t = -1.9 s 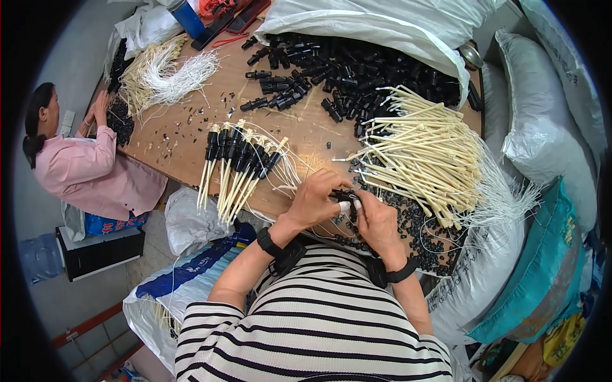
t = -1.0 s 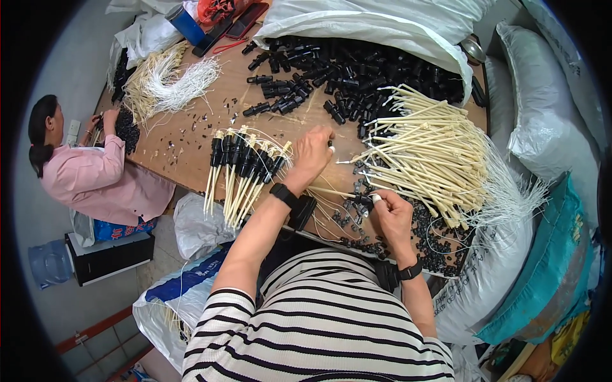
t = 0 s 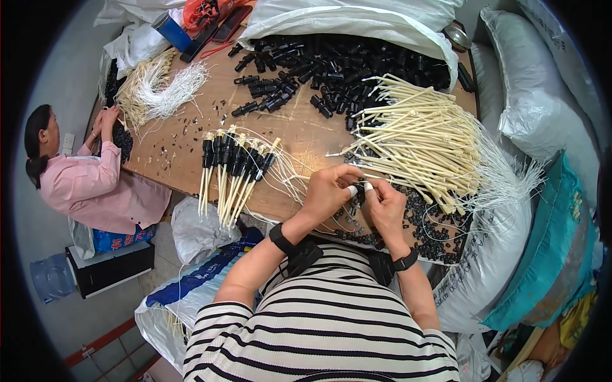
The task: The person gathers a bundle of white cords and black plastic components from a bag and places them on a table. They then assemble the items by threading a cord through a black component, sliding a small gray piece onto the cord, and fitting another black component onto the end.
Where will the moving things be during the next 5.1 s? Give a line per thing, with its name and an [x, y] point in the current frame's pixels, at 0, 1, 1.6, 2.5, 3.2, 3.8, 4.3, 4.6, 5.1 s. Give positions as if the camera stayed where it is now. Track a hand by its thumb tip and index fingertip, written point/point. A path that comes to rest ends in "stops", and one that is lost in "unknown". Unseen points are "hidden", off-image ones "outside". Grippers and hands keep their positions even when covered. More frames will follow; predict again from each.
cream rod with black fitting and cord: [359, 190] [347, 192] [255, 160] [245, 158] hidden hidden hidden hidden hidden
bunch of assembled rods with black fittings: [232, 167] [232, 167] [232, 167] [214, 166] [209, 163] stops
handful of black plastic fittings: [349, 57] [349, 57] [349, 57] [349, 57] [349, 57] [349, 57] [334, 60] [313, 94] [289, 96]
left hand: [354, 189]/[362, 178] [344, 197]/[356, 182] [252, 163]/[250, 152] [195, 155]/[193, 136] [276, 71]/[274, 55] [266, 21]/[289, 4] [351, 73]/[352, 49] [328, 99]/[338, 71] [345, 189]/[368, 181]
right hand: [368, 189]/[365, 183] [371, 201]/[363, 188] [357, 163]/[355, 155] [243, 170]/[257, 139] [305, 187]/[308, 166] [383, 217]/[381, 208] [367, 204]/[363, 192] [382, 182]/[382, 173] [414, 184]/[416, 173]

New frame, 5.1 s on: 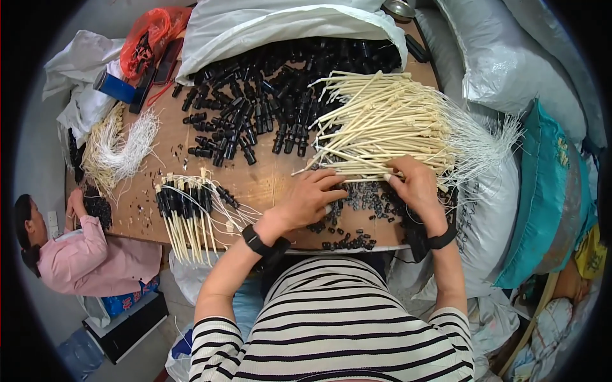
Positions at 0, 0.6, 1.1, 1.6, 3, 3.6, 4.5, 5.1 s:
black plastic fitting: [249, 153] [252, 164] [331, 205] [300, 188] [311, 192] [317, 201] [317, 216] [322, 205]
cream rod with white cord: [363, 178] [359, 179] [347, 171] [330, 187] [323, 212] [327, 196] [300, 210] [281, 220]
left hand: [321, 199]/[341, 186] [250, 174]/[261, 161] [328, 207]/[333, 193] [288, 196]/[298, 177] [315, 196]/[318, 182] [303, 208]/[317, 189] [311, 210]/[316, 202] [330, 204]/[340, 194]
right hand: [389, 175]/[388, 163] [388, 172]/[390, 166] [371, 190]/[369, 185] [361, 206]/[357, 199] [331, 211]/[327, 196] [330, 204]/[326, 199] [328, 215]/[324, 209] [337, 199]/[332, 194]

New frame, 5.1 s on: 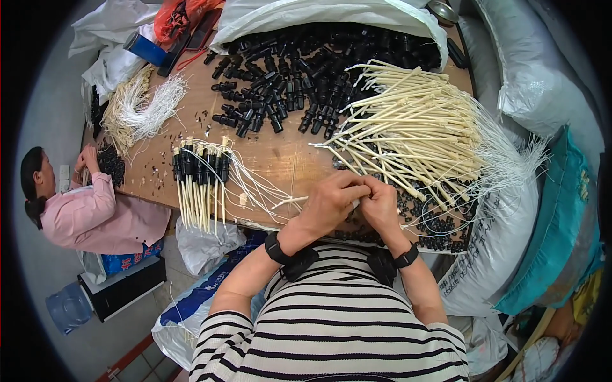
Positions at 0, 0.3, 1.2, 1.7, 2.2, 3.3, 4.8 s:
black plastic fitting: [342, 192] [346, 187] [338, 192] [230, 167] [242, 166] stops
cream rod with white cord: [298, 200] [293, 190] [280, 202] [228, 190] [243, 193] stops
black plastic fitting: hidden hidden [303, 125] [303, 125] [306, 120] hidden [330, 189]
cream rod with white cord: [352, 167] [352, 167] [352, 167] [352, 167] [359, 170] [367, 199] [346, 184]
left hand: [350, 192]/[362, 184] [342, 191]/[354, 178] [334, 200]/[343, 185] [235, 170]/[226, 159] [305, 130]/[305, 119] [348, 193]/[356, 182] [318, 194]/[334, 179]
right hand: [358, 188]/[354, 182] [357, 185]/[357, 179] [355, 203]/[351, 190] [337, 206]/[335, 187] [387, 187]/[390, 183] [373, 192]/[373, 186] [353, 194]/[351, 186]

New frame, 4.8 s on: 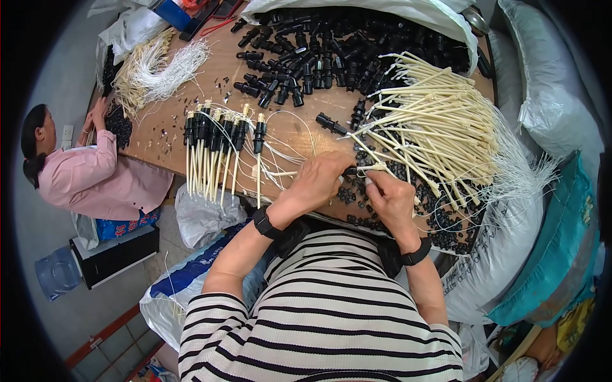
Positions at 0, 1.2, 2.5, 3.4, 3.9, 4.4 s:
black plastic fitting: [349, 171] [353, 188] [361, 187] [352, 183] [325, 166] [261, 136]
cream rod with white cord: [365, 168] [290, 186] [299, 187] [291, 185] [340, 161] [259, 166]
left hand: [334, 175]/[353, 162] [342, 187]/[361, 170] [355, 187]/[372, 174] [351, 188]/[359, 173] [316, 168]/[320, 159] [324, 135]/[327, 118]
right hand: [370, 180]/[369, 172] [364, 189]/[362, 178] [367, 186]/[361, 179] [376, 195]/[369, 181] [361, 173]/[365, 157] [395, 181]/[398, 174]

